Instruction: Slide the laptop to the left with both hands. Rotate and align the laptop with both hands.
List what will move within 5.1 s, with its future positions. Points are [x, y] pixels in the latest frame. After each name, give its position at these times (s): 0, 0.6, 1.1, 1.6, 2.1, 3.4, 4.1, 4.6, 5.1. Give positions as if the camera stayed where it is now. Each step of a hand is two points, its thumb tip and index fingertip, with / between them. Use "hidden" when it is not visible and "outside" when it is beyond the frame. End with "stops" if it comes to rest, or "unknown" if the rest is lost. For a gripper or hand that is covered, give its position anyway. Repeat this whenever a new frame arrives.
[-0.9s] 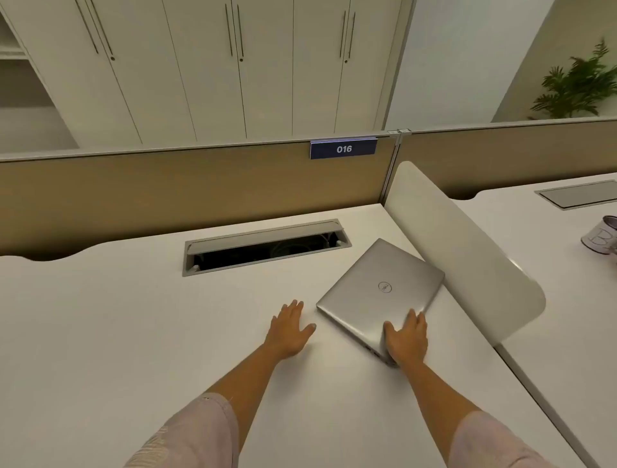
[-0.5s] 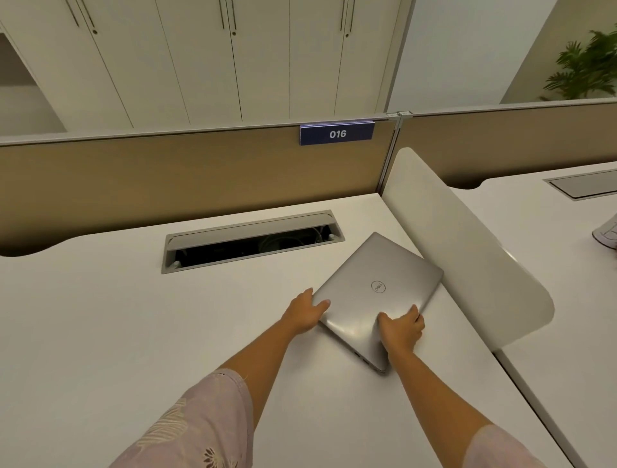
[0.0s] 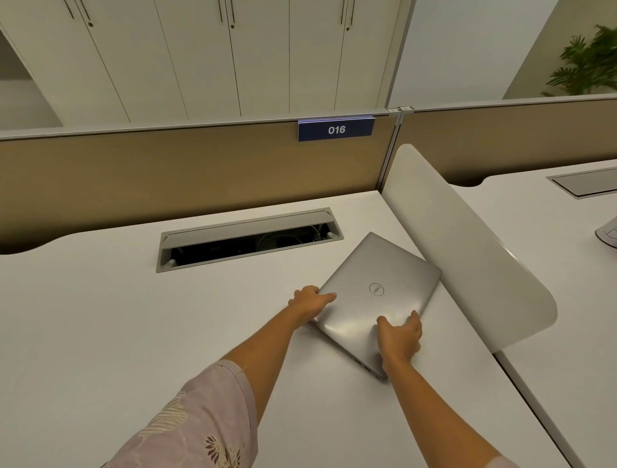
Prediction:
silver Dell laptop: [376, 290] [361, 316] [303, 341] [216, 377] [180, 389] [173, 405] [205, 429] [207, 430] [212, 421]
left hand: [335, 292]/[318, 292] [319, 328]/[301, 323] [257, 365]/[239, 358] [162, 415]/[146, 405] [123, 418]/[110, 426] [131, 424]/[99, 426] [154, 409]/[142, 444] [208, 380]/[196, 341] [213, 374]/[199, 322]
right hand: [384, 320]/[414, 313] [383, 342]/[403, 346] [326, 362]/[356, 366] [240, 399]/[279, 388] [179, 449]/[239, 412] outside/[171, 414] outside/[206, 424] outside outside

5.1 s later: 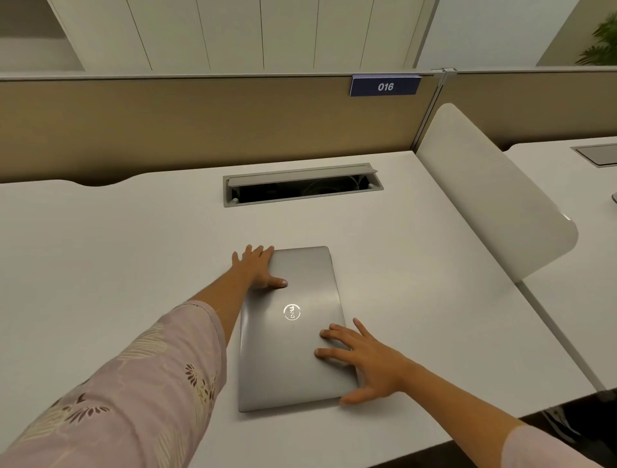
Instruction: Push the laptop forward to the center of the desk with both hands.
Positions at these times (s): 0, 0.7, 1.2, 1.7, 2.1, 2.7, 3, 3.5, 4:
silver Dell laptop: [292, 312] [296, 292] [294, 296] [268, 294] [260, 296] [259, 297] [260, 296] [259, 287] [259, 286]
left hand: [287, 282]/[269, 245] [278, 271]/[247, 251] [273, 278]/[238, 267] [240, 291]/[192, 297] [229, 306]/[185, 323] [246, 348]/[244, 312] [245, 351]/[243, 328] [247, 342]/[244, 310] [245, 337]/[243, 306]
right hand: [338, 395]/[317, 344] [370, 338]/[385, 313] [345, 348]/[347, 344] [338, 293]/[343, 293] [319, 273]/[325, 277] [279, 349]/[269, 322] [286, 342]/[270, 321] [287, 327]/[269, 309] [287, 333]/[272, 312]

